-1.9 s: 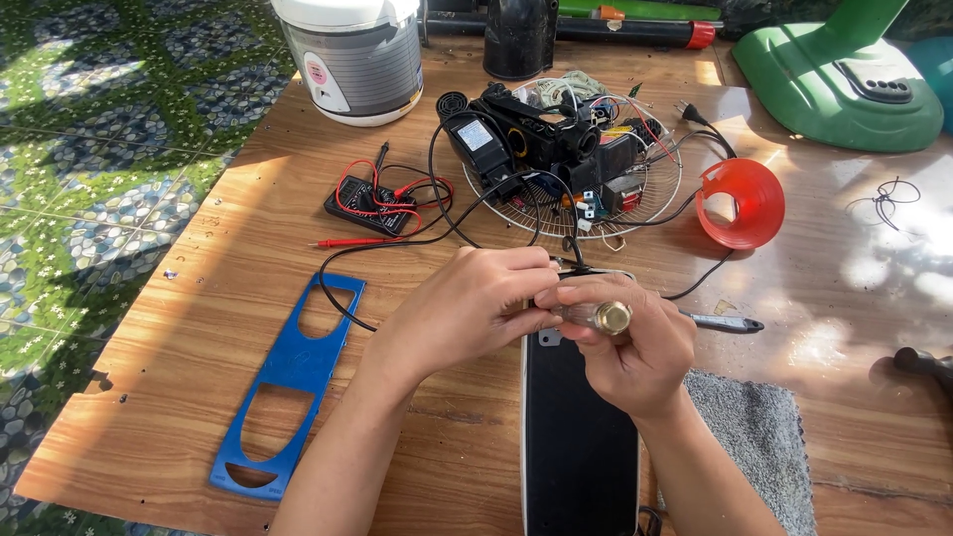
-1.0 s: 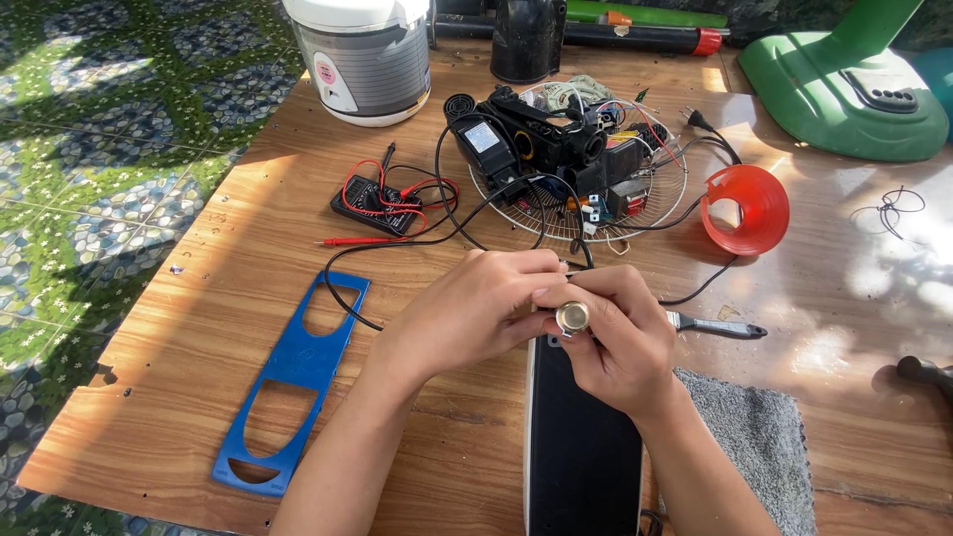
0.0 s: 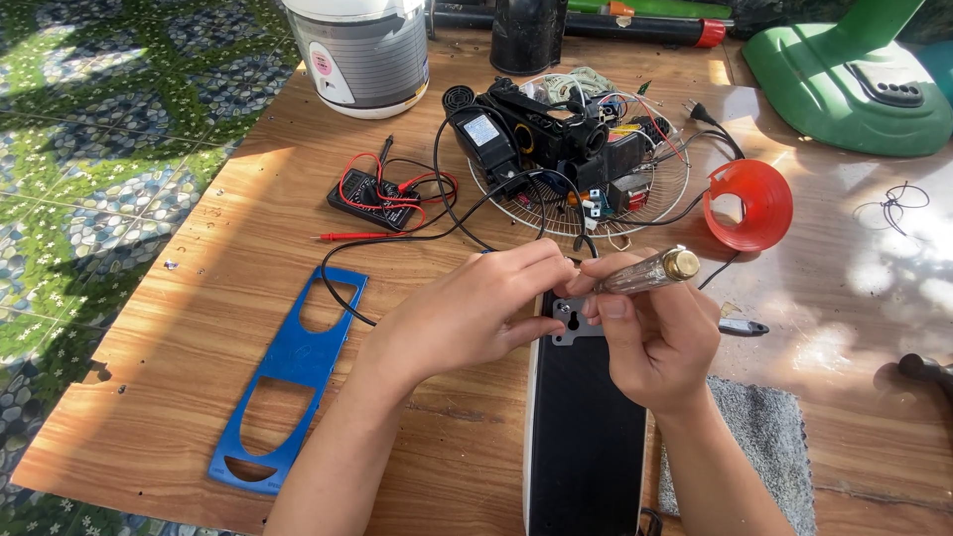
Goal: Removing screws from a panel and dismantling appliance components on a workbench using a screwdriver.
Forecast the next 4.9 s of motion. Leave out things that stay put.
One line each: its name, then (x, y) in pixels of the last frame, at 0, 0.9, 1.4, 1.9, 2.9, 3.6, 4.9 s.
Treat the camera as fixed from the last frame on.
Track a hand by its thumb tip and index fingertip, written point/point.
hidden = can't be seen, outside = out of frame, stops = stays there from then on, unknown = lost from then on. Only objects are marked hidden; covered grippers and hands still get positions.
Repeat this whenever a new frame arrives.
clear-handled tester screwdriver with brass cap: (640, 275) (640, 315) (660, 297) (601, 335) (606, 323) (597, 324) (728, 265)
left hand: (559, 329)/(558, 302) (575, 313)/(569, 317) (574, 311)/(562, 314) (565, 309)/(538, 315) (560, 310)/(537, 321) (559, 314)/(530, 323) (571, 313)/(556, 313)
right hand: (610, 286)/(593, 275) (597, 311)/(587, 292) (591, 303)/(628, 276) (583, 330)/(555, 293) (572, 329)/(585, 286) (551, 320)/(576, 300) (717, 297)/(664, 267)

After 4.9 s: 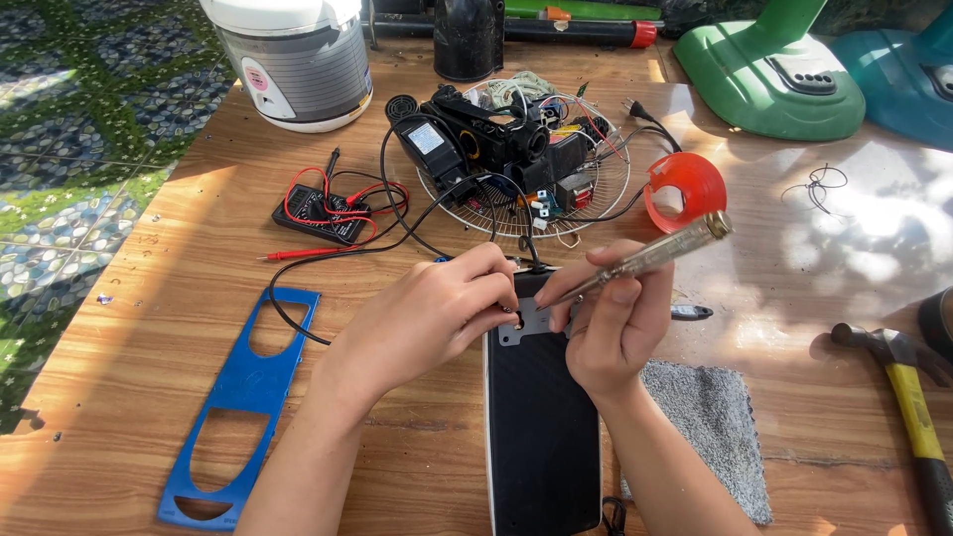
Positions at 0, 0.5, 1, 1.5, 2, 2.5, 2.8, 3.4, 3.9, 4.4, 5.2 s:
clear-handled tester screwdriver with brass cap: (648, 258) (649, 236) (651, 235) (641, 234) (712, 258) (708, 264) (690, 295) (703, 308) (696, 321) (695, 318) (636, 322)
small metal screw: hidden (501, 300) hidden hidden hidden hidden hidden hidden hidden hidden (381, 366)
left hand: (512, 316)/(497, 317) (504, 309)/(492, 301) (431, 336)/(428, 334) (489, 285)/(477, 273) (507, 363)/(514, 277) (511, 370)/(514, 283) (512, 370)/(514, 284) (515, 368)/(514, 284) (515, 367)/(515, 285) (516, 367)/(516, 284) (519, 365)/(523, 283)
right hand: (639, 289)/(592, 264) (635, 262)/(603, 244) (635, 256)/(613, 244) (617, 251)/(615, 230) (740, 258)/(720, 240) (774, 240)/(685, 273) (759, 250)/(699, 285) (775, 293)/(705, 311) (768, 310)/(694, 325) (757, 308)/(686, 323) (678, 314)/(658, 360)

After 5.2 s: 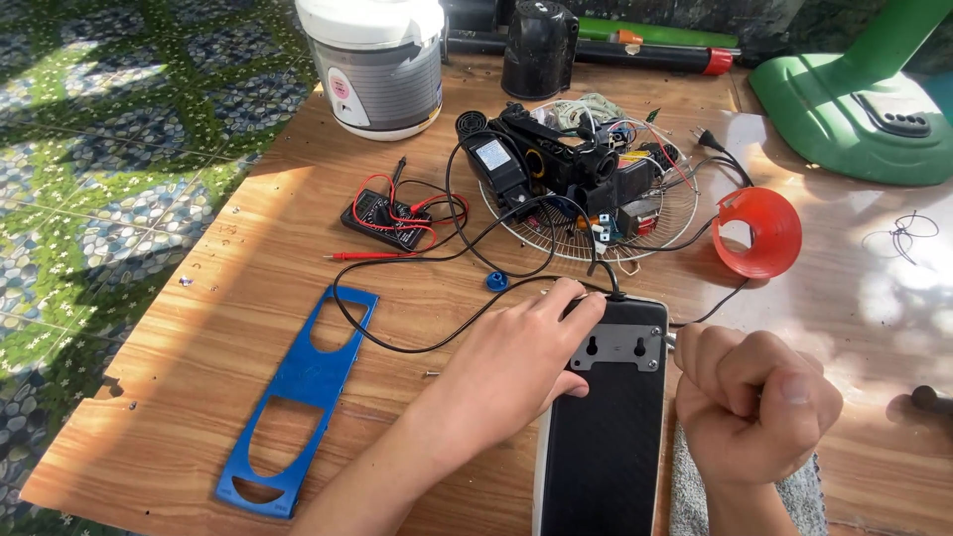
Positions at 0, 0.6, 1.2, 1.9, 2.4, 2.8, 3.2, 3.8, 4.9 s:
clear-handled tester screwdriver with brass cap: (730, 369) (775, 353) (791, 354) (806, 405) (766, 393) (751, 382) (736, 372) (740, 368) (698, 369)
left hand: (579, 392)/(593, 310) (583, 386)/(602, 300) (590, 384)/(612, 298) (561, 389)/(580, 311) (676, 397)/(680, 332) (654, 353)/(672, 339) (668, 348)/(675, 334) (678, 344)/(680, 331) (653, 344)/(649, 327)
right hand: (786, 369)/(749, 411) (817, 323)/(776, 384) (822, 324)/(792, 386) (835, 361)/(793, 399) (776, 356)/(741, 376) (779, 360)/(751, 390) (686, 409)/(749, 356) (706, 401)/(731, 355) (692, 370)/(668, 337)

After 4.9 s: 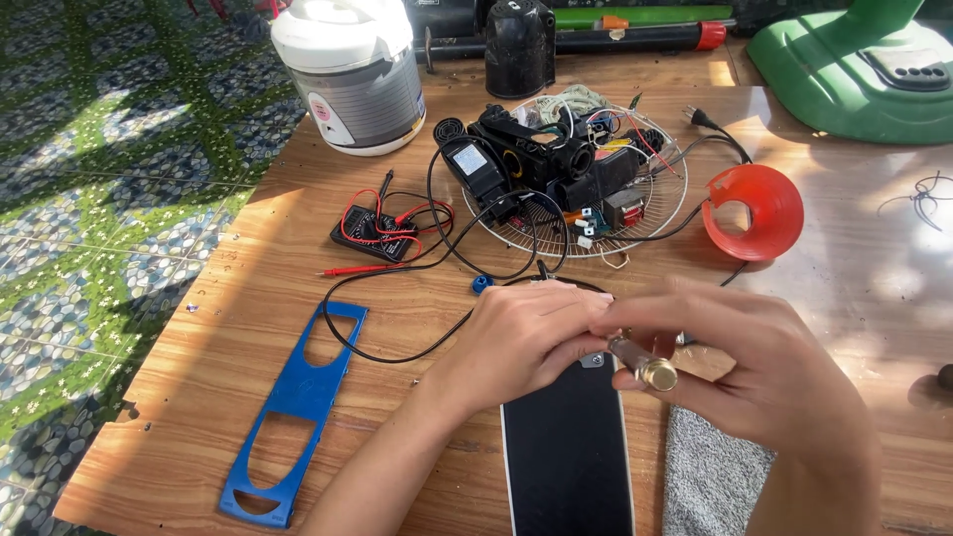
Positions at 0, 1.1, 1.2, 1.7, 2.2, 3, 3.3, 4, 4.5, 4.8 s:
clear-handled tester screwdriver with brass cap: (637, 359) (637, 332) (630, 341) (622, 336) (627, 314) (588, 323) (608, 337) (590, 325) (790, 208) (796, 269)
left hand: (604, 335)/(602, 318) (605, 335)/(605, 322) (604, 331)/(601, 321) (595, 329)/(597, 316) (601, 329)/(598, 332) (577, 329)/(572, 327) (610, 324)/(593, 334) (598, 327)/(588, 333) (575, 324)/(599, 315) (565, 317)/(576, 322)
right hand: (635, 360)/(605, 328) (617, 336)/(603, 325) (621, 332)/(592, 330) (620, 332)/(581, 325) (619, 329)/(573, 319) (567, 351)/(577, 308) (596, 337)/(563, 321) (598, 318)/(570, 325) (727, 232)/(695, 252) (757, 276)/(788, 275)

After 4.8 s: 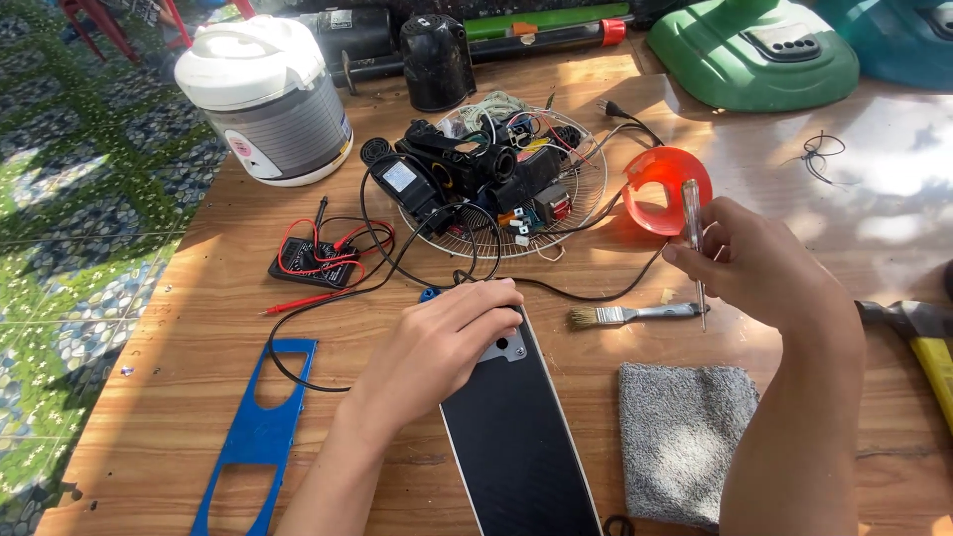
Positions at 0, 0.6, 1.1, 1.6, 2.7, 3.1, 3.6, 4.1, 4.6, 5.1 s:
clear-handled tester screwdriver with brass cap: (695, 243) (613, 333) (605, 365) stops
red plastic cone: (667, 191) (667, 191) (667, 191) (668, 190) (572, 188) (562, 199) (564, 201) (565, 200) (568, 198) (561, 202)
left hand: (497, 319)/(507, 323) (513, 327)/(531, 329) (532, 327)/(526, 322) (529, 326)/(533, 325) (516, 325)/(514, 325) (517, 331)/(527, 312) (528, 325)/(510, 322) (521, 325)/(518, 324) (514, 326)/(514, 327) (506, 331)/(519, 328)
right hand: (670, 253)/(697, 248) (602, 339)/(602, 327) (695, 218)/(735, 226) (677, 219)/(695, 222) (616, 214)/(614, 206) (607, 217)/(605, 213) stops

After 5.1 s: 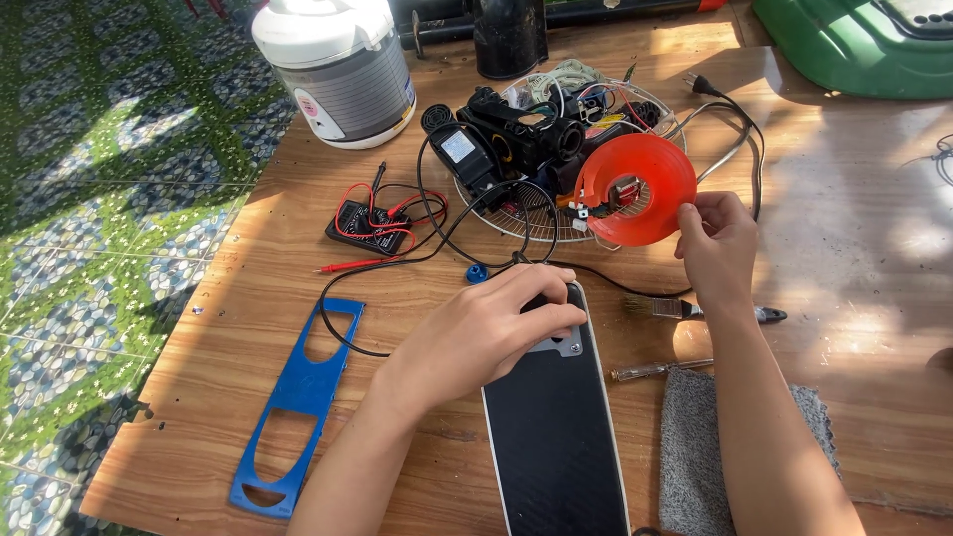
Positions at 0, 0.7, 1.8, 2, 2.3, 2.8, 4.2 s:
left hand: (559, 324)/(573, 323) (580, 323)/(565, 316) (589, 309)/(554, 323) (590, 310)/(550, 325) (578, 319)/(578, 318) (585, 309)/(560, 325) (585, 321)/(556, 322)

